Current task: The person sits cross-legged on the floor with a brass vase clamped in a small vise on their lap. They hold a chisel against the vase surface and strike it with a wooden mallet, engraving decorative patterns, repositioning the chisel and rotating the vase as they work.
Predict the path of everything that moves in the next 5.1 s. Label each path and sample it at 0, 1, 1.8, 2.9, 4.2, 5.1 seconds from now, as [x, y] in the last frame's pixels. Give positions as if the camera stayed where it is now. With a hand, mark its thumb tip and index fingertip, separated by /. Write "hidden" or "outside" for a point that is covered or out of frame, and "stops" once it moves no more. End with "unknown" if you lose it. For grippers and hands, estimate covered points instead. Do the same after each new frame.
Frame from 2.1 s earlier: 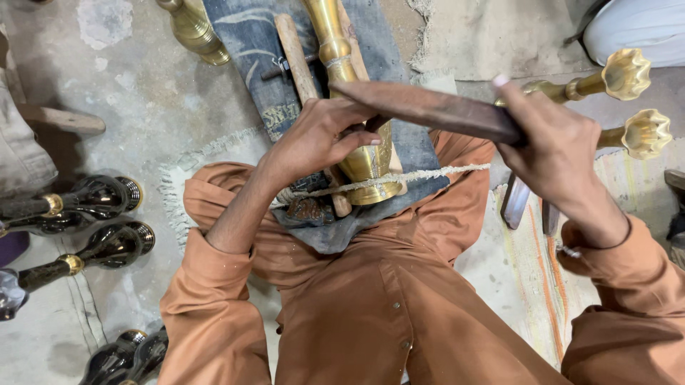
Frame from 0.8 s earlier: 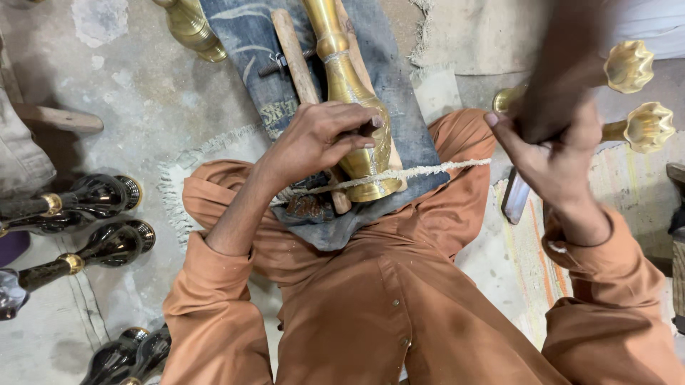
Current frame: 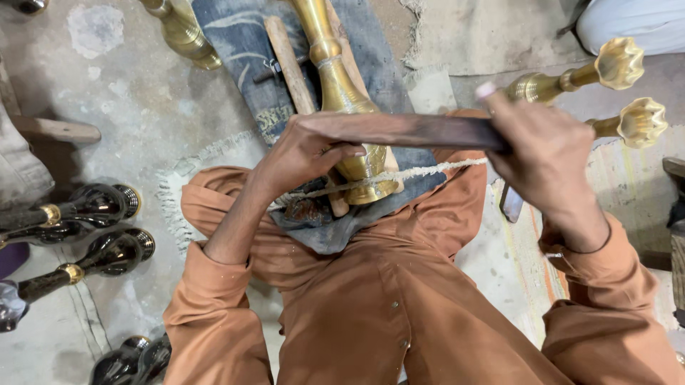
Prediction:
dark wooden mallet stick: [412, 130] [418, 125] [401, 134] [457, 79] [440, 9] [347, 45]
small metal chisel: hidden [351, 146] hidden [319, 100] [321, 106] [315, 114]
left hand: [360, 150]/[366, 132] [357, 155]/[356, 139] [350, 155]/[353, 140] [343, 112]/[326, 93] [341, 112]/[319, 91] [338, 118]/[323, 109]
right hand: [486, 138]/[487, 98] [490, 135]/[490, 101] [481, 126]/[465, 101] [509, 127]/[511, 78] [497, 45]/[481, 19] [447, 45]/[435, 14]

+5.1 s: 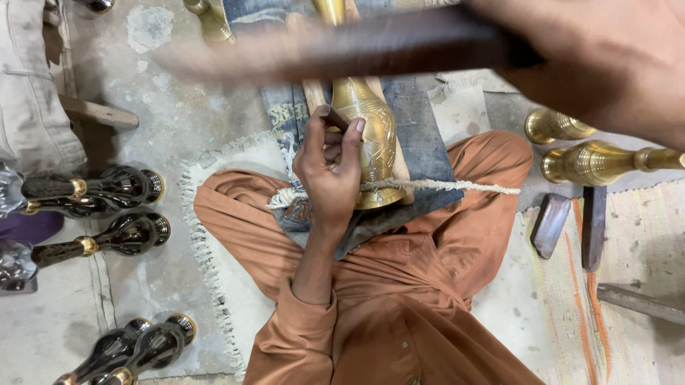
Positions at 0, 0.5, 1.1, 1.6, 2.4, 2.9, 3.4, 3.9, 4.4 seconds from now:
dark wooden mallet stick: [369, 47] [344, 33] [336, 50] [385, 96] [358, 101] [380, 124] [428, 139] [537, 115] [606, 68]
small metal chisel: [334, 118] [329, 123] [334, 130] [339, 138] [345, 142] [329, 138] [312, 133] [375, 97] [397, 104]
left hand: [357, 123]/[343, 112] [354, 125]/[343, 123] [356, 131]/[344, 124] [359, 138]/[344, 126] [363, 144]/[352, 139] [366, 150]/[354, 143] [350, 133]/[339, 123] [385, 127]/[386, 84] [401, 127]/[408, 84]
right hand: [477, 51]/[465, 18] [483, 48]/[443, 16] [483, 66]/[442, 22] [496, 67]/[444, 36] [529, 69]/[461, 53] [506, 96]/[460, 47] [560, 133]/[514, 77] [537, 173]/[574, 130] [563, 128]/[608, 82]

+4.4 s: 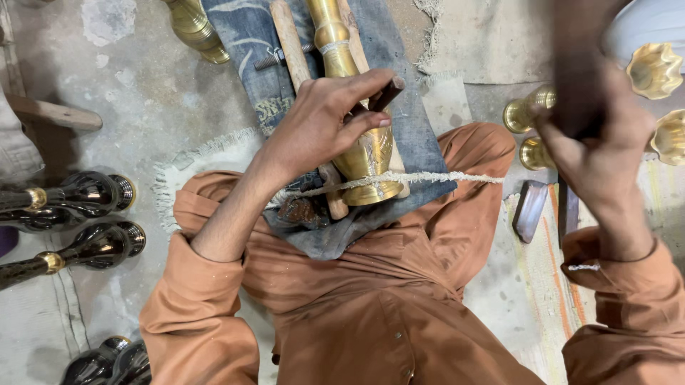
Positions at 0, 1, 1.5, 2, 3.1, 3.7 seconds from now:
dark wooden mallet stick: [580, 59] [473, 61] [458, 79] [467, 91] [604, 54] [607, 58]
small metal chisel: [384, 96] [386, 101] [382, 105] [379, 106] [371, 117] [368, 123]
left hand: [389, 120]/[395, 76] [390, 123]/[397, 83] [387, 129]/[393, 92] [383, 133]/[387, 100] [376, 141]/[379, 111] [368, 145]/[375, 116]
right hand: [542, 117]/[583, 72] [521, 108]/[561, 53] [514, 109]/[544, 54] [519, 114]/[553, 53] [510, 110]/[550, 49] [518, 106]/[552, 52]

